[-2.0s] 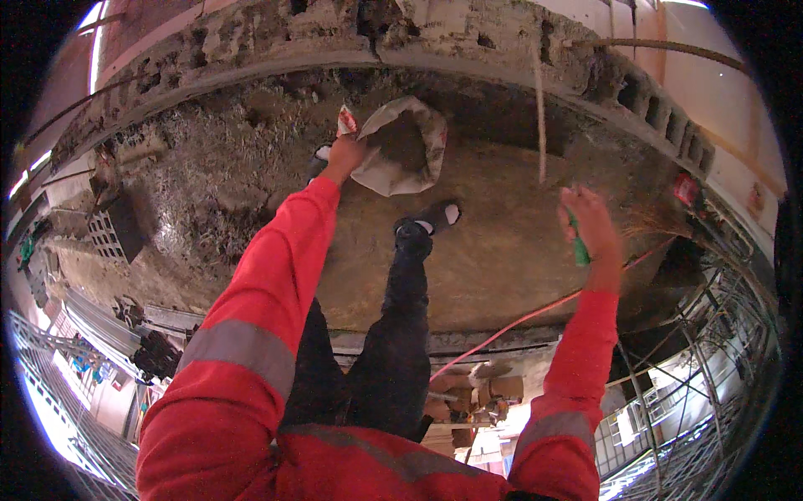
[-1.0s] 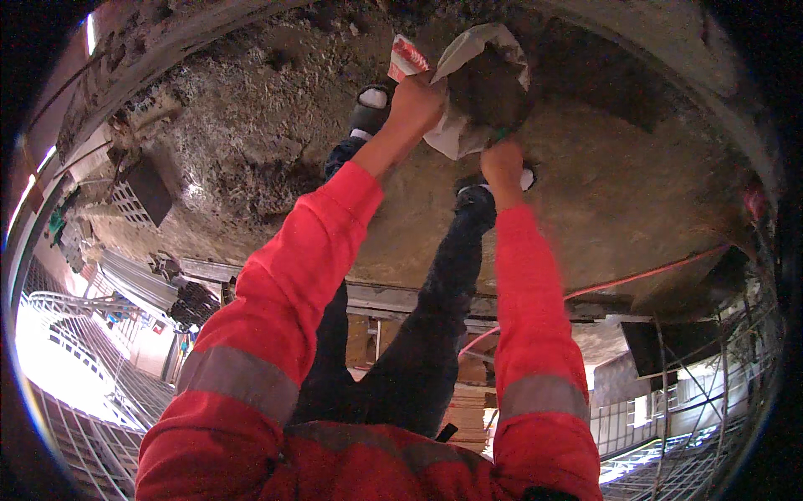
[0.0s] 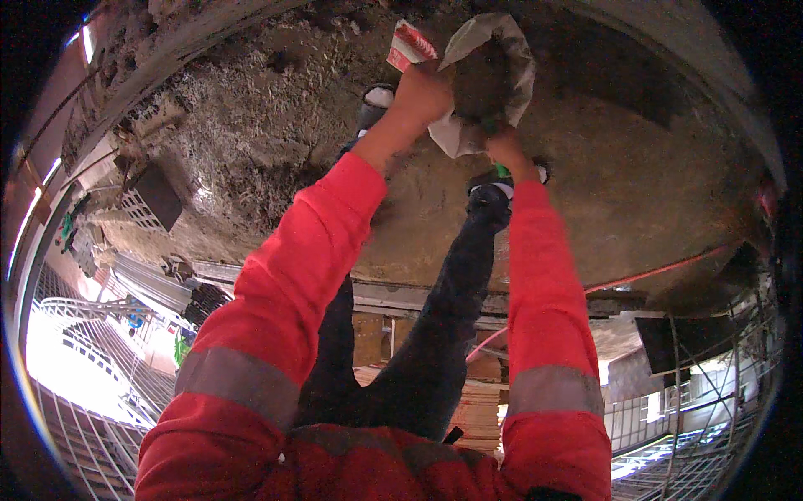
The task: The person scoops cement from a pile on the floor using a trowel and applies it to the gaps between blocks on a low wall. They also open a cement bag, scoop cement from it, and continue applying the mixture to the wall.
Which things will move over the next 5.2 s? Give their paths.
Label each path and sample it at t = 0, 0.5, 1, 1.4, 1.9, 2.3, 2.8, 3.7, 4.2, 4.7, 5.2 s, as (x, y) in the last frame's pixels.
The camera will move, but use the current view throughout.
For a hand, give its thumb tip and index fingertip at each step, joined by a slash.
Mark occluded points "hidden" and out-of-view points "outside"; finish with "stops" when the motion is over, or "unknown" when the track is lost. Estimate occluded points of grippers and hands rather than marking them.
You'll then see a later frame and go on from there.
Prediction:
trowel with green handle: (487, 110) (523, 138) (677, 230) hidden hidden hidden hidden (751, 114) (740, 132) (671, 57) hidden
white cement bag with red print: (479, 83) (484, 90) (505, 107) (464, 108) (497, 137) (507, 147) (512, 202) (509, 353) (510, 347) (496, 333) (515, 323)
left hand: (449, 85)/(450, 72) (431, 73)/(428, 69) (436, 105)/(427, 105) (383, 145)/(373, 133) (415, 207)/(419, 205) (438, 249)/(427, 219) (461, 297)/(448, 278) (519, 390)/(510, 381) (511, 384)/(509, 375) (491, 376)/(496, 370) (494, 374)/(497, 366)
right hand: (485, 135)/(487, 124) (540, 183)/(548, 188) (676, 281)/(675, 283) unknown

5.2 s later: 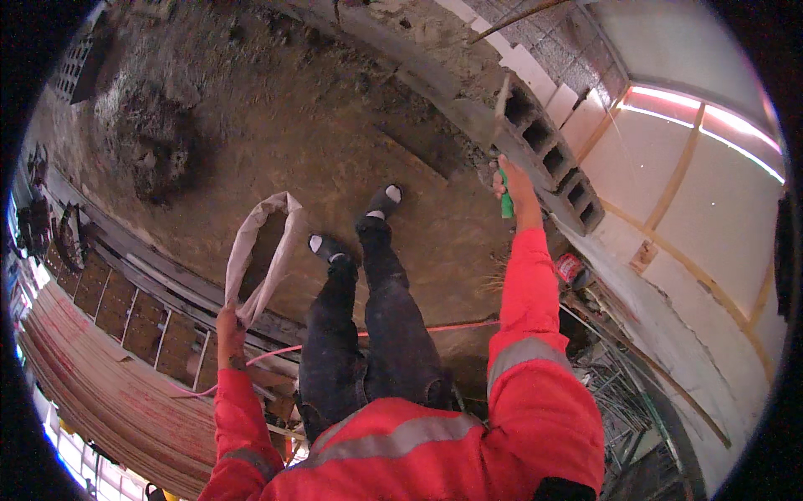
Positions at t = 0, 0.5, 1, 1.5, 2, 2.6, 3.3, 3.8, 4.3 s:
trowel with green handle: (498, 135) (484, 108) (407, 53) (409, 67) (483, 111) (486, 137) (446, 148) (403, 162) (203, 138)
white cement bag with red print: (262, 257) (278, 232) (286, 238) (287, 247) (285, 241) (279, 242) (254, 264) (184, 311) (168, 309)
left hand: (233, 301)/(239, 299) (239, 274)/(249, 273) (248, 277)/(257, 278) (250, 287)/(257, 286) (249, 280)/(256, 282) (242, 280)/(253, 283) (256, 293)/(255, 293) (185, 342)/(188, 338) (184, 335)/(186, 332)
right hand: (502, 156)/(495, 167) (488, 125)/(475, 137) (408, 68)/(404, 82) (411, 82)/(407, 94) (487, 130)/(476, 140) (487, 164)/(494, 148) (493, 246)/(491, 241) (395, 185)/(404, 189) (199, 151)/(219, 144)

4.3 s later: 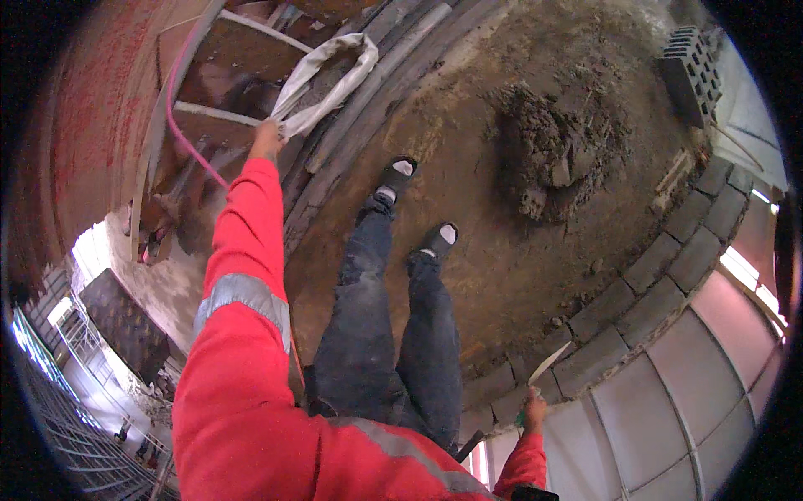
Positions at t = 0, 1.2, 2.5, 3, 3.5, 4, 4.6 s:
trowel with green handle: (537, 376) (594, 234) (554, 235) (574, 192) (595, 209) (524, 281) (553, 245)
white cement bag with red print: (324, 83) (340, 99) stops
left hand: (275, 118)/(278, 120) (497, 290)/(493, 280) (503, 307)/(498, 304) (500, 304)/(496, 302) (506, 300)/(502, 298) (501, 305)/(497, 303) (490, 312)/(485, 310)
right hand: (532, 388)/(526, 399) (574, 252)/(572, 253) (540, 252)/(545, 254) (558, 206)/(560, 207) (573, 221)/(577, 224) (508, 293)/(506, 296) (539, 246)/(540, 250)

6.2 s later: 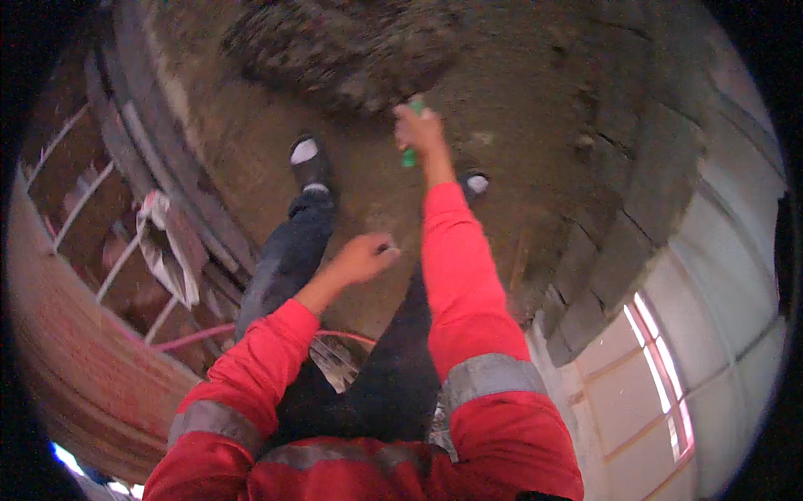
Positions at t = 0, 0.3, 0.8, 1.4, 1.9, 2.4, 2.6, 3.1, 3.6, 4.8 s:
trowel with green handle: (399, 85) (470, 148) (569, 319) (601, 332) (584, 346) (590, 335) (556, 268) (383, 130) (355, 105) (574, 341)
left hand: (393, 253)/(389, 251) (325, 243)/(321, 244) (249, 305)/(246, 293) (417, 350)/(408, 339) (435, 345)/(425, 338) (412, 324)/(398, 316) (424, 315)/(412, 307) (424, 333)/(425, 315) (416, 345)/(420, 328) (370, 329)/(366, 321)
right hand: (395, 110)/(403, 117) (458, 197)/(461, 209) (556, 342)/(552, 344) (590, 343)/(594, 342) (570, 348)/(569, 350) (578, 335)/(572, 331) (525, 280)/(521, 280) (359, 147)/(360, 153) (328, 123)/(330, 128) (566, 359)/(563, 356)

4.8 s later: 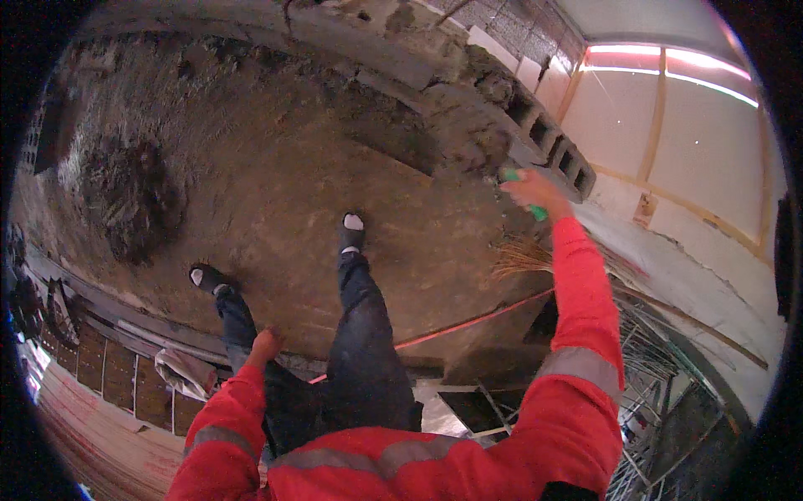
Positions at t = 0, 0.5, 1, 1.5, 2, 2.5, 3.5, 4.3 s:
trowel with green handle: (487, 157) (549, 137) (458, 84) (516, 117) (537, 173) (385, 186) (201, 186) (167, 212)
left hand: (283, 340)/(280, 335) (288, 324)/(282, 318) (282, 324)/(273, 321) (278, 324)/(273, 323) (282, 329)/(278, 326) (292, 323)/(292, 322) (215, 305)/(225, 294) (231, 313)/(240, 295)
right hand: (505, 188)/(508, 188) (548, 158)/(559, 157) (469, 97)/(461, 109) (519, 131)/(508, 139) (544, 190)/(534, 198) (366, 201)/(375, 203) (210, 206)/(219, 195) (170, 225)/(175, 224)

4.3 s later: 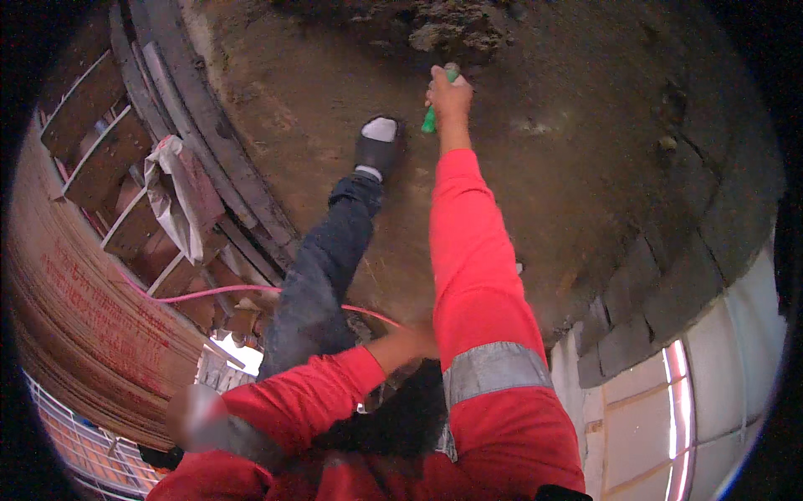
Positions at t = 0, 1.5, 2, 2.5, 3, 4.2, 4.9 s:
trowel with green handle: (454, 53) (617, 389) (616, 376) (611, 378) (519, 154) (491, 61) (430, 40)
left hand: (464, 350)/(474, 324) (453, 354)/(454, 345) (457, 358)/(457, 346) (426, 347)/(416, 337) (456, 319)/(448, 306) (482, 343)/(480, 329) (470, 348)/(482, 314)
right hand: (434, 70)/(438, 78) (604, 391)/(603, 391) (607, 382)/(601, 379) (598, 385)/(594, 381) (515, 194)/(523, 192) (480, 103)/(494, 104) (412, 63)/(419, 70)

